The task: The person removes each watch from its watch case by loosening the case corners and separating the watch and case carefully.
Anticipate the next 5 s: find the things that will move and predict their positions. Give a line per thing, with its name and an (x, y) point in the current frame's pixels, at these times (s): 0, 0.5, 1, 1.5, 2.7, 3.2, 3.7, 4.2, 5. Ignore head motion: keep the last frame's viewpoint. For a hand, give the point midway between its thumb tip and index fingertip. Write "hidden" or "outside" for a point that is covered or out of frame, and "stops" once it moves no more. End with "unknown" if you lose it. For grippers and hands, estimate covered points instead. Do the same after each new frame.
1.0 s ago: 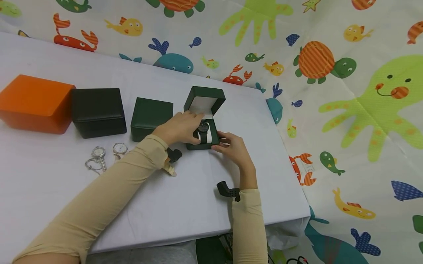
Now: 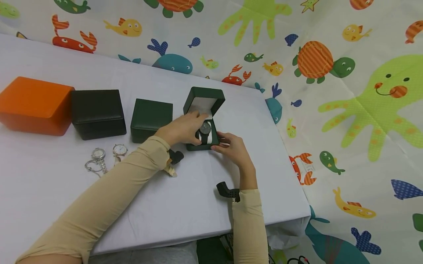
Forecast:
black wristwatch: (205, 130) (206, 130) (206, 131) (208, 132) (207, 122) (211, 124) (213, 124) (212, 128) (214, 124)
white watch cushion: (207, 134) (207, 134) (208, 134) (210, 133) (208, 124) (212, 126) stops
left hand: (201, 129) (200, 131) (200, 130) (201, 130) (198, 119) (204, 121) stops
right hand: (210, 140) (210, 140) (211, 139) (211, 133) (206, 114) (212, 116) (213, 117) stops

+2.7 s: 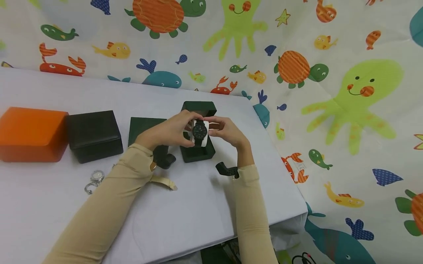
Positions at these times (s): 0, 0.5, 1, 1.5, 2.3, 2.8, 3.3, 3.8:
black wristwatch: (200, 132) (205, 134) (207, 134) (206, 137) (208, 134) (208, 130) stops
right hand: (199, 125) (205, 126) (206, 127) (206, 131) (207, 130) (197, 131) stops

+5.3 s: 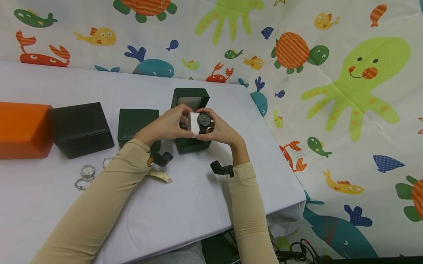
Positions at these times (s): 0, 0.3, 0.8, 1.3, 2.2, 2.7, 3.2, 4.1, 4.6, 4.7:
black wristwatch: (204, 121) (204, 121) (205, 121) (205, 122) (210, 121) stops
white watch cushion: (196, 122) (196, 123) (196, 123) (195, 124) (194, 126) (194, 127) (195, 129) (195, 131) stops
left hand: (188, 123) (189, 123) (189, 124) (189, 124) (188, 123) (190, 126) (191, 128) (190, 131) stops
right hand: (193, 123) (193, 123) (194, 124) (194, 124) (198, 123) stops

